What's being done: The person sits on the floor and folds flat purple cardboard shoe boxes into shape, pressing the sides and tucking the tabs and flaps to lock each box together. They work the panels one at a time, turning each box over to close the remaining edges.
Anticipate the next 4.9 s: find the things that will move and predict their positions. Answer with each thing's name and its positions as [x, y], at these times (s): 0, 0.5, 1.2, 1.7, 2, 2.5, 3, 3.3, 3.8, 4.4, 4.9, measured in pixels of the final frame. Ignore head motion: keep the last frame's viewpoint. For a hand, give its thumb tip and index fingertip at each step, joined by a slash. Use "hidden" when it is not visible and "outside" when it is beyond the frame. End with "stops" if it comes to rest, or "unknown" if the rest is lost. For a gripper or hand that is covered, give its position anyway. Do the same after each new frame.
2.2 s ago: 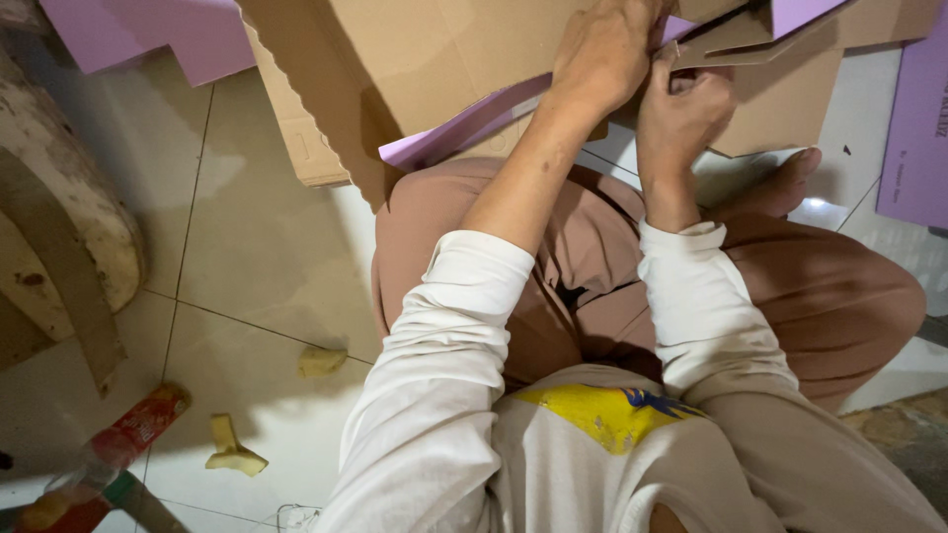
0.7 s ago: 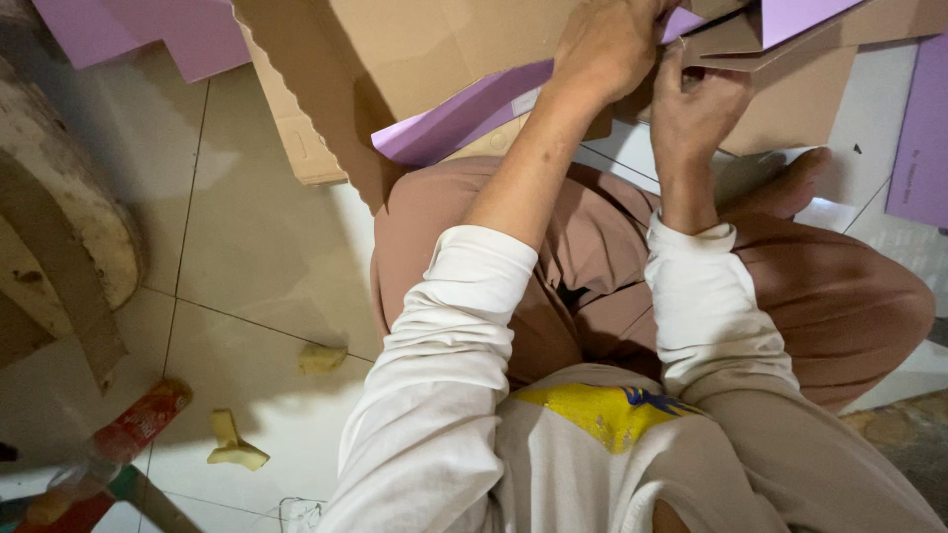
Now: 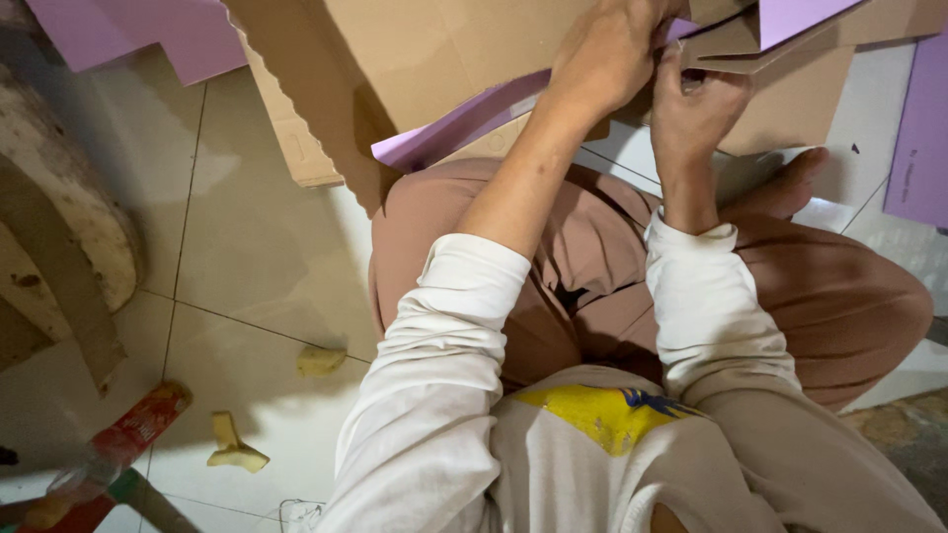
purple cardboard shoe box with brown interior: [536, 59] [540, 63] [539, 59] [532, 62] [532, 54] [543, 46] [565, 27] [571, 23] outside [821, 14] [810, 66]
left hand: [664, 35]/[671, 0] [655, 43]/[663, 3] [665, 33]/[670, 3] [667, 20]/[666, 25] [671, 26]/[657, 32] [681, 15]/[690, 8] [673, 4]/outside outside outside outside [659, 30]/[639, 15]
right hand: [673, 49]/[684, 43] [673, 48]/[671, 59] [675, 48]/[690, 45] [671, 62]/[676, 63] [672, 66]/[674, 64] [666, 74]/[676, 73] [695, 39]/[694, 1] [718, 49]/[724, 46] [772, 15]/outside [680, 74]/[679, 63] [693, 71]/[663, 51]

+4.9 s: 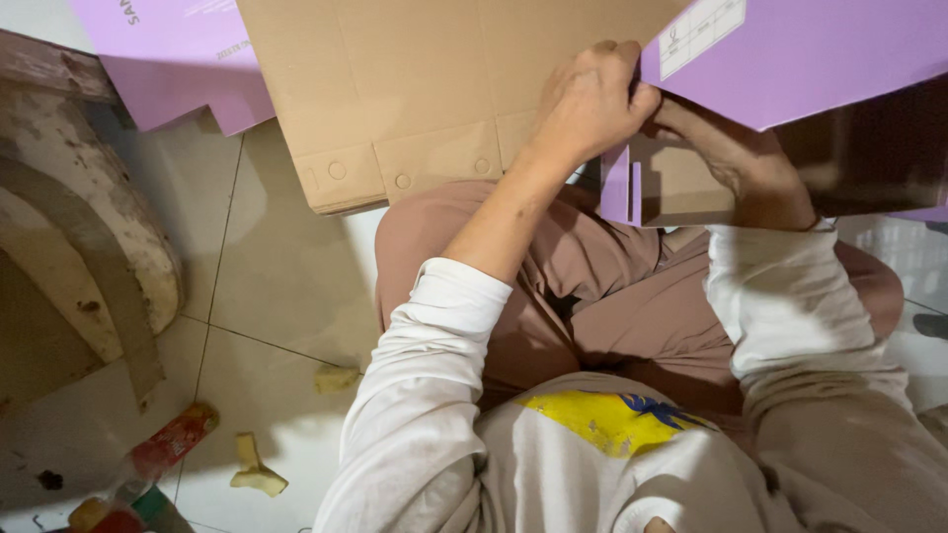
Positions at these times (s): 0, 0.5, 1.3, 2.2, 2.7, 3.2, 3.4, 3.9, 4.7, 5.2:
purple cardboard shoe box with brown interior: [792, 101] [797, 140] [799, 153] [797, 109] [760, 76] [760, 102] [766, 74] [775, 79] stops
left hand: [648, 80]/[629, 69] [627, 104]/[615, 86] [633, 104]/[637, 53] [663, 99]/[651, 53] [589, 9]/[580, 24] [596, 112]/[580, 14] [630, 60]/[606, 7] [619, 95]/[610, 15] [616, 73]/[604, 35] [634, 71]/[619, 27]
right hand: [681, 113]/[651, 97] [644, 101]/[637, 94] [650, 105]/[641, 89] [645, 119]/[660, 94] [656, 167]/[654, 130] [604, 168]/[588, 125] [609, 138]/[610, 103] [612, 119]/[609, 75] [638, 102]/[635, 86] [651, 97]/[647, 83]

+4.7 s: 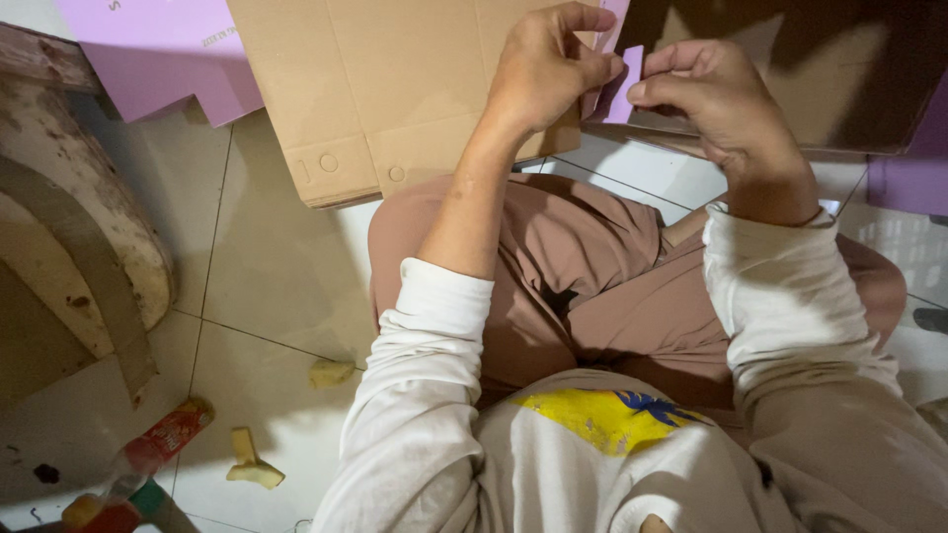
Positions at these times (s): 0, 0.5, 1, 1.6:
purple cardboard shoe box with brown interior: [778, 67] [784, 62] [797, 58] [795, 61]
left hand: [616, 60]/[605, 20] [635, 57]/[619, 12] [644, 55]/[632, 9] [624, 73]/[607, 12]
right hand: [639, 90]/[636, 73] [652, 85]/[648, 70] [676, 77]/[666, 62] [663, 84]/[676, 31]

